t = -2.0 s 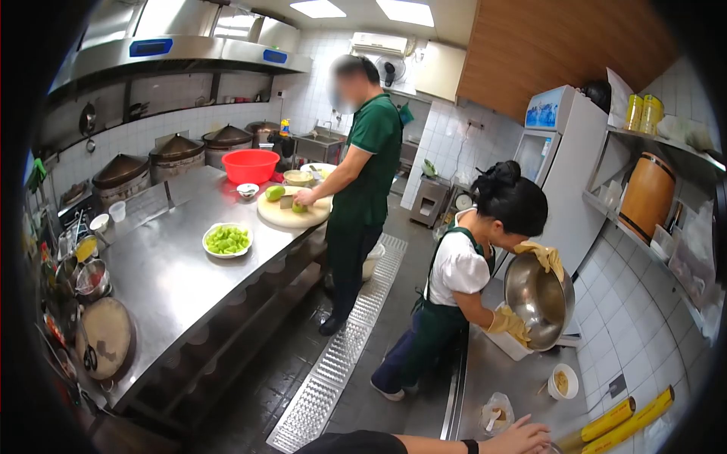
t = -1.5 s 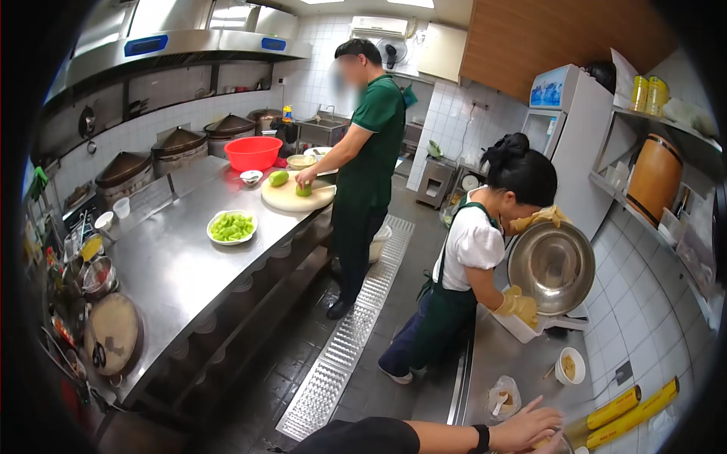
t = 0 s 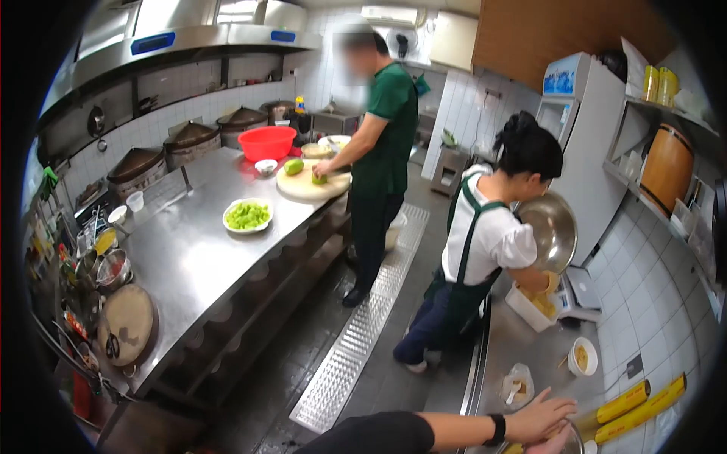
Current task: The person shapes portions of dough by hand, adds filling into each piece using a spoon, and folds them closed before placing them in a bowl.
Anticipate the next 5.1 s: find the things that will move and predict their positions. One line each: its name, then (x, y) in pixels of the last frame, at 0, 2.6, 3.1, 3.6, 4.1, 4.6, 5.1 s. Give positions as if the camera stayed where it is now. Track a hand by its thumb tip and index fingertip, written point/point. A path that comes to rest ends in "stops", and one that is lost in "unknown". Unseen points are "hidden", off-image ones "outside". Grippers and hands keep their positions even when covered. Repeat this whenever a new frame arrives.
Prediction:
left hand: (561, 423)/(571, 411) (564, 429)/(566, 425) (569, 430)/(564, 425) (560, 435)/(561, 429) (562, 436)/(567, 431) (571, 445)/(572, 443) (580, 433)/(571, 438)

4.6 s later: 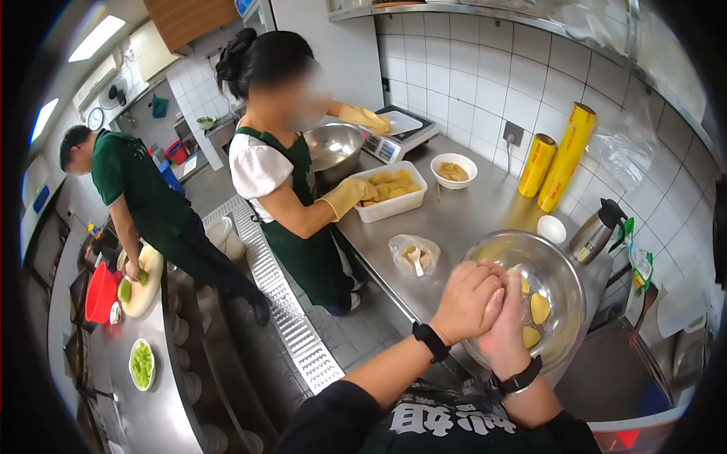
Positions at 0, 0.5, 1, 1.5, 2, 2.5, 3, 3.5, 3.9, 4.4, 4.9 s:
yellow dough piece: hidden hidden (488, 296) (474, 286) (482, 281) hidden hidden hidden hidden hidden (444, 292)
left hand: (500, 291)/(501, 285) (495, 276)/(492, 284) (494, 265)/(491, 275) (477, 265)/(479, 271) (481, 260)/(471, 259) (478, 263)/(472, 265) (478, 278)/(474, 278) (476, 290)/(464, 289) (477, 289)/(465, 288) (463, 288)/(452, 266) (444, 289)/(448, 281)
right hand: (519, 271)/(488, 264) (519, 265)/(484, 261) (514, 266)/(482, 261) (511, 262)/(473, 259) (495, 256)/(463, 253) (492, 252)/(462, 249) (496, 256)/(468, 251) (493, 255)/(462, 255) (493, 259)/(464, 256) (477, 274)/(453, 272) (465, 297)/(461, 275)

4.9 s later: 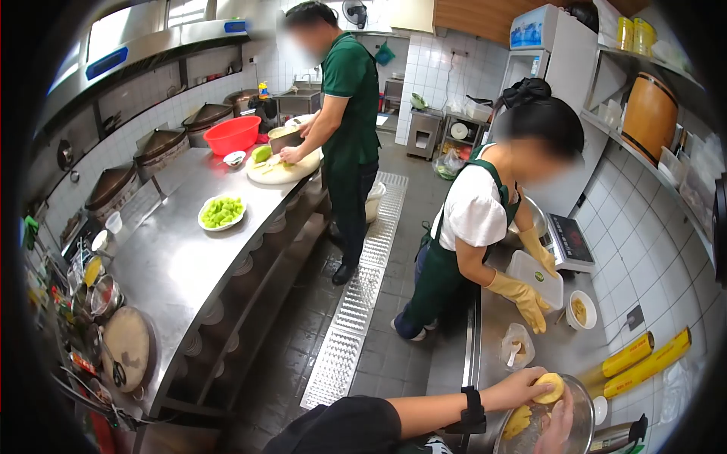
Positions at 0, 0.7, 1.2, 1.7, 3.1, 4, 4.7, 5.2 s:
yellow dough piece: (549, 388) (560, 410) (561, 424) (561, 428) (566, 411) (553, 405) stops
left hand: (553, 386)/(552, 384) (547, 411)/(565, 398) (550, 421)/(570, 408) (556, 423)/(579, 413) (552, 409)/(582, 394) (537, 406)/(566, 390) (533, 401)/(554, 383) (532, 400)/(553, 385)
right hand: (562, 400)/(565, 385) (557, 417)/(572, 406) (554, 431)/(570, 418) (553, 430)/(567, 419) (559, 411)/(569, 399) (548, 404)/(555, 395) (534, 402)/(542, 391) (535, 400)/(545, 389)

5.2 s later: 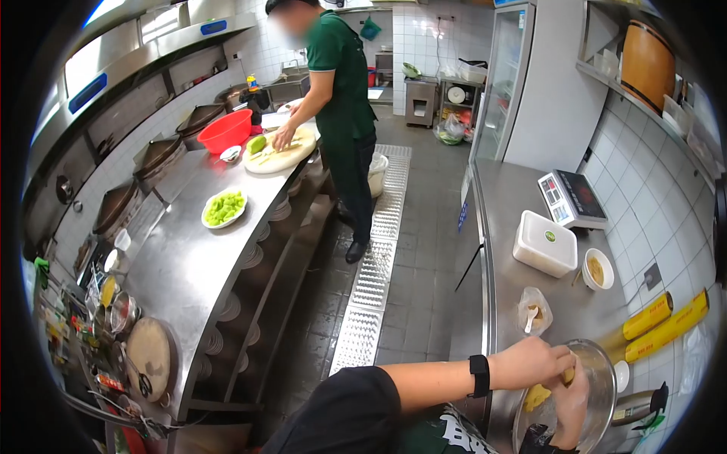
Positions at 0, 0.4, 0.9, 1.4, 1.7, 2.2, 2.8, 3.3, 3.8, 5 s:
yellow dough piece: (567, 373) (574, 370) (575, 374) (566, 371) (574, 376) (579, 378) (575, 377) (580, 380) (583, 377) (589, 381)
left hand: (548, 373)/(569, 356) (558, 367)/(582, 348) (556, 372)/(579, 357) (558, 370)/(579, 352) (572, 379)/(597, 357) (575, 370)/(597, 361) (573, 369)/(600, 356) (579, 376)/(605, 357) (578, 377)/(602, 358) (572, 379)/(600, 360)
right hand: (551, 372)/(562, 360) (566, 373)/(577, 357) (562, 374)/(572, 360) (569, 371)/(577, 355) (569, 375)/(576, 364) (571, 379)/(581, 365) (572, 377)/(580, 366) (576, 376)/(585, 366) (572, 378)/(580, 366) (576, 376)/(588, 363)

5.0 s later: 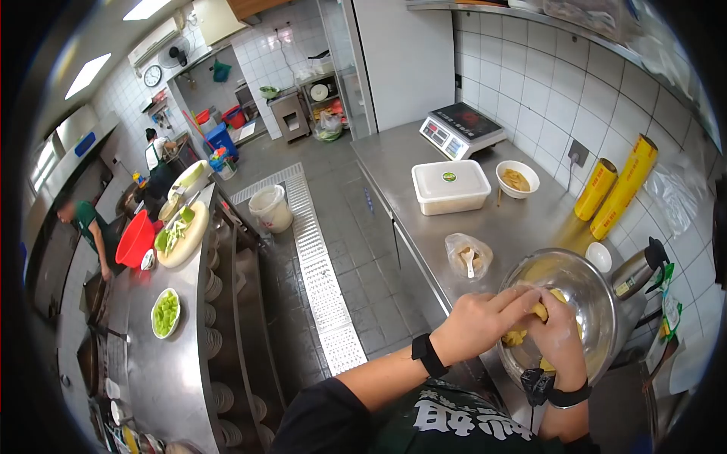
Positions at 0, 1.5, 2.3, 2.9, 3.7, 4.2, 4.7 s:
yellow dough piece: (538, 310) (503, 323) (542, 343) (570, 342) (612, 369) (612, 366) (606, 373)
left hand: (517, 317)/(536, 287) (492, 320)/(508, 295) (538, 341)/(553, 322) (567, 338)/(582, 325) (617, 371)/(628, 362) (612, 371)/(628, 358) (606, 368)/(627, 358)
right hand: (521, 312)/(529, 291) (505, 320)/(509, 302) (536, 341)/(541, 330) (567, 349)/(572, 341) (604, 372)/(607, 373) (604, 371)/(611, 367) (608, 375)/(615, 368)

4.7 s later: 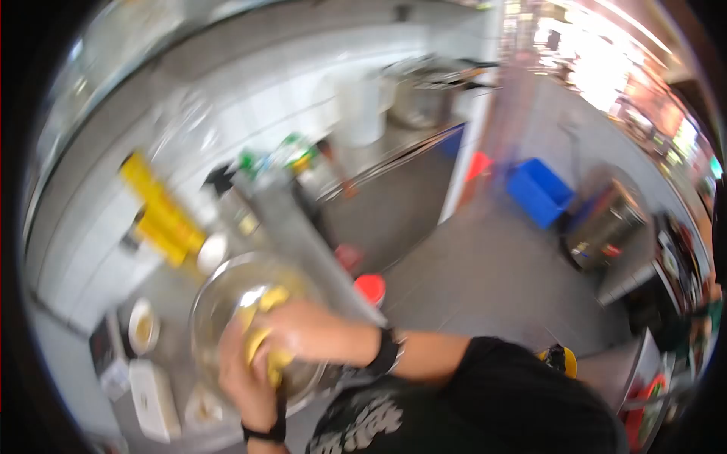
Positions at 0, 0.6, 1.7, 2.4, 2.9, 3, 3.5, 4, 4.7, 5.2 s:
yellow dough piece: (261, 350) (247, 372) outside (172, 452) (175, 443) (172, 441) (164, 443) (188, 450) (176, 437) (180, 437)
white plastic spoon: (210, 408) (210, 408) (210, 408) (210, 408) (210, 408) (211, 408) (213, 408) (216, 409) (215, 392) (221, 389)
left hand: (258, 349)/(244, 324) (247, 376)/(222, 360) outside/(164, 453) (178, 453)/(160, 444) (169, 444)/(162, 435) (165, 440)/(158, 432) (161, 441)/(150, 429) (172, 440)/(180, 434) (158, 426)/(171, 418) (162, 428)/(175, 419)
right hand: (265, 346)/(261, 330) (253, 373)/(240, 355) outside/(183, 448) (176, 453)/(167, 443) (178, 443)/(174, 433) (177, 437)/(171, 427) (161, 439)/(158, 430) (194, 427)/(198, 422) (191, 407)/(189, 401) (195, 403)/(192, 399)

